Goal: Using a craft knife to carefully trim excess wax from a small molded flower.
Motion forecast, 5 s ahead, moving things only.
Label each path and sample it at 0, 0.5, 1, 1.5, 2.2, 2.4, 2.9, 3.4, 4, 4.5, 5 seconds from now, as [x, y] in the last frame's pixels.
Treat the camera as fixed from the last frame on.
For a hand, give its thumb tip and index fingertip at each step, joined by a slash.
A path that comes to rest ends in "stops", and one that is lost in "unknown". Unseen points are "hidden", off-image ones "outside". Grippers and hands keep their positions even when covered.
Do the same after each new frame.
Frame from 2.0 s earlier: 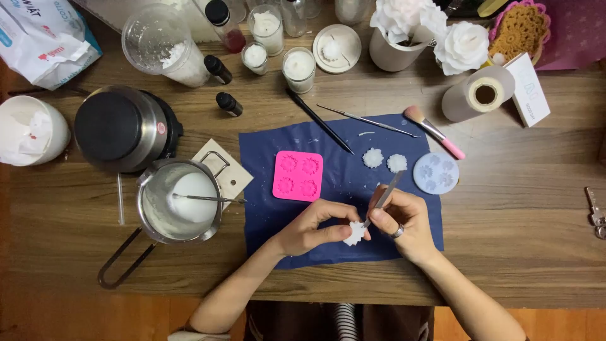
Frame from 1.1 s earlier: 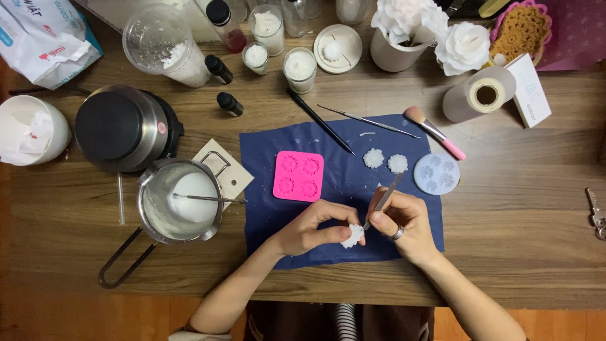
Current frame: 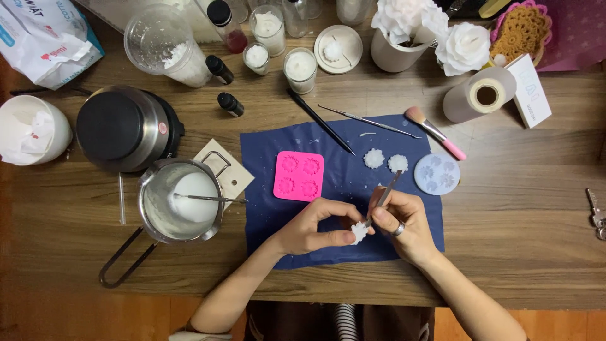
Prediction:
small white wax flower: [359, 232] [360, 233] [360, 233] [361, 234] [354, 210] [351, 210] [353, 211] [351, 211] [341, 202] [346, 207] [351, 214]
metal craft knife: [383, 198] [383, 198] [381, 197] [381, 196] [385, 191] [381, 193] [378, 192] [376, 196] [395, 194] [381, 191] [381, 194]
left hand: [362, 238]/[366, 237] [362, 240]/[367, 234] [363, 242]/[367, 237] [363, 241]/[367, 237] [363, 227]/[360, 198] [361, 228]/[355, 199] [358, 226]/[357, 198] [351, 214]/[355, 199] [345, 204]/[346, 193] [350, 210]/[353, 201] [354, 216]/[360, 211]
right hand: [371, 206]/[373, 221] [370, 208]/[372, 223] [372, 206]/[372, 219] [372, 203]/[369, 218] [380, 197]/[377, 213] [374, 200]/[370, 215] [373, 200]/[366, 212] [370, 203]/[369, 217] [386, 203]/[375, 213] [376, 198]/[371, 211] [373, 199]/[370, 213]

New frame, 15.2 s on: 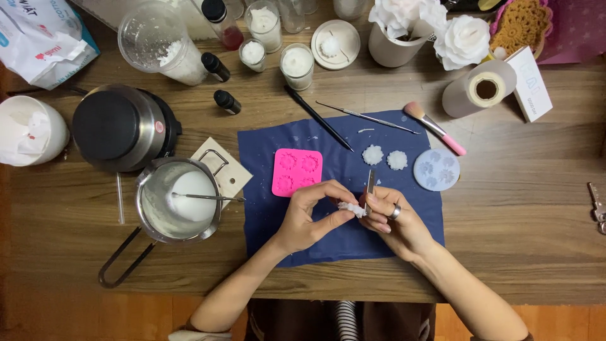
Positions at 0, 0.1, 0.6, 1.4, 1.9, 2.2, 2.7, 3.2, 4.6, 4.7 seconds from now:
metal craft knife: [369, 191] [369, 191] [370, 191] [369, 190] [368, 191] [368, 191] [368, 192] [374, 191] [391, 184] [391, 183]
right hand: [365, 194]/[372, 211] [364, 193]/[372, 211] [365, 194]/[372, 212] [364, 195]/[373, 212] [364, 196]/[374, 213] [365, 196]/[374, 213] [363, 195]/[370, 213] [370, 192]/[375, 209] [377, 189]/[375, 204] [378, 187]/[376, 202]

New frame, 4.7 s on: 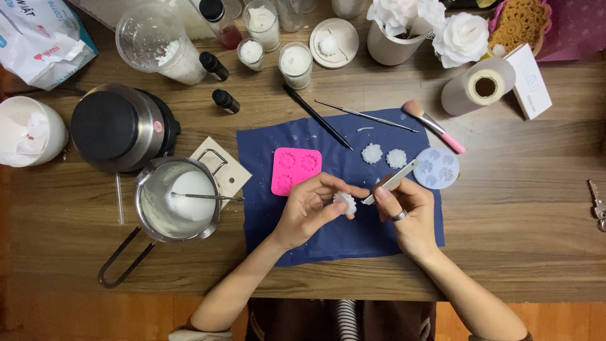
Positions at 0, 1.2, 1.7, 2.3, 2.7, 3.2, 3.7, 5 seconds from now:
metal craft knife: [390, 182] [395, 189] [386, 188] [371, 189] [366, 191] stops
right hand: [377, 185]/[375, 200] [378, 193]/[379, 207] [375, 194]/[372, 208] [365, 192]/[365, 211] [363, 192]/[363, 214] [360, 194]/[364, 218] [360, 197]/[362, 216] [364, 194]/[366, 215]

